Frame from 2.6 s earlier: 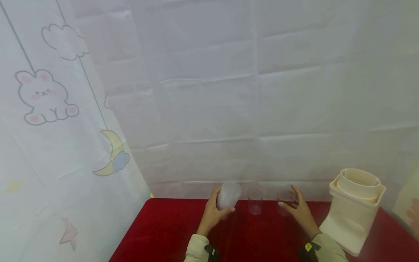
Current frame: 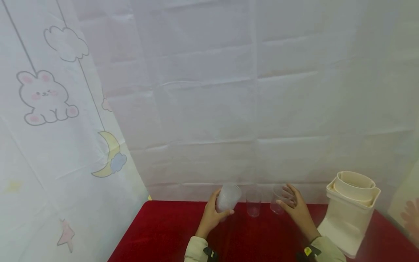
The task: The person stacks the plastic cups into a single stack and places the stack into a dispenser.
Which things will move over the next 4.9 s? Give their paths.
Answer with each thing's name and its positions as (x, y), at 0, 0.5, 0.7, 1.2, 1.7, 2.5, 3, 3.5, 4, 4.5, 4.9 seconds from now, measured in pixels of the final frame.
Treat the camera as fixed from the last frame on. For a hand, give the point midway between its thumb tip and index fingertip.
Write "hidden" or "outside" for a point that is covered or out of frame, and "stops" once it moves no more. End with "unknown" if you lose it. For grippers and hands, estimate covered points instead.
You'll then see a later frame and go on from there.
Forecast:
clear plastic cup: (279, 200) (279, 197) (279, 197) (277, 192) (276, 190) (277, 191) (275, 189) (272, 185) (267, 181) (265, 178) (260, 177)

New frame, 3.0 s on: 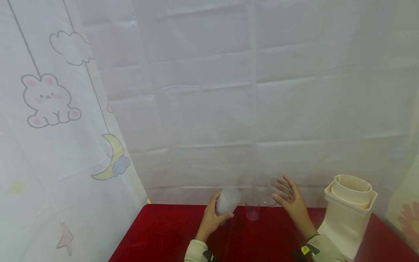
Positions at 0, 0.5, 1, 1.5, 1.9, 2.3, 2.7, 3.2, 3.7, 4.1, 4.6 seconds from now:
clear plastic cup: (275, 192) (271, 189) (267, 184) (264, 181) (260, 180) (257, 180) (252, 179) (247, 180) (243, 182) (240, 187) (237, 190)
right hand: (284, 186) (281, 183) (278, 179) (274, 177) (270, 176) (267, 175) (263, 175) (257, 175) (252, 177) (249, 182) (246, 187)

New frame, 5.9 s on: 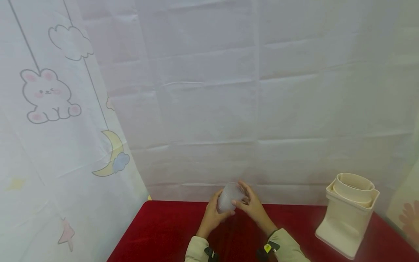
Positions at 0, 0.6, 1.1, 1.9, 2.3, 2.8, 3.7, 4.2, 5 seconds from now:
right hand: (241, 192) (243, 193) (248, 190) (258, 188) (262, 186) (266, 186) (269, 191) (269, 193) (266, 198)

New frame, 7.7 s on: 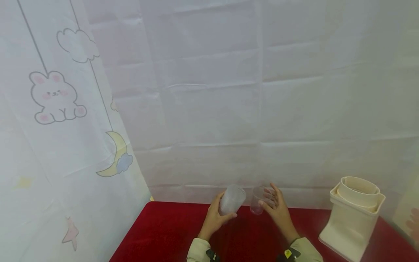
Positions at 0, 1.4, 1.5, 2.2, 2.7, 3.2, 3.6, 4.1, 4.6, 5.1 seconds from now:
clear plastic cup: (260, 199) (262, 191) (262, 190) (259, 182) (256, 180) (252, 180) (249, 180) (245, 182) (242, 183) (240, 186)
right hand: (271, 193) (276, 187) (276, 186) (274, 179) (271, 178) (267, 178) (264, 178) (258, 180) (256, 182) (253, 184)

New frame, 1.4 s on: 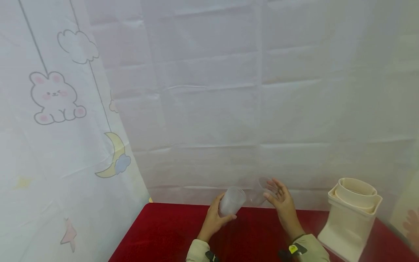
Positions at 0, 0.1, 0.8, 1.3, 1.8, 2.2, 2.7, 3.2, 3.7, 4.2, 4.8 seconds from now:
clear plastic cup: (261, 192) (261, 191) (258, 183) (255, 181) (251, 181) (248, 181) (244, 183) (241, 185) (238, 187) (235, 191) hidden
right hand: (274, 188) (275, 187) (273, 180) (270, 179) (266, 179) (263, 179) (257, 181) (255, 184) (252, 185) (247, 190) (246, 197)

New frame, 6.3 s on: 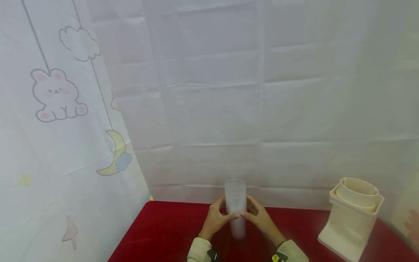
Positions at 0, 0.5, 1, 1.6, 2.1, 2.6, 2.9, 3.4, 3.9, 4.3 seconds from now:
stack of translucent plastic cups: (236, 208) (239, 209) (244, 211) (259, 208) (263, 205) (270, 204) (272, 203) (279, 203) (287, 202) (296, 200)
left hand: (240, 204) (241, 203) (246, 204) (260, 202) (265, 200) (271, 199) (273, 198) (281, 196) (288, 194) (297, 192)
right hand: (247, 203) (249, 201) (255, 203) (269, 201) (275, 199) (282, 199) (285, 198) (293, 197) (301, 196) (311, 194)

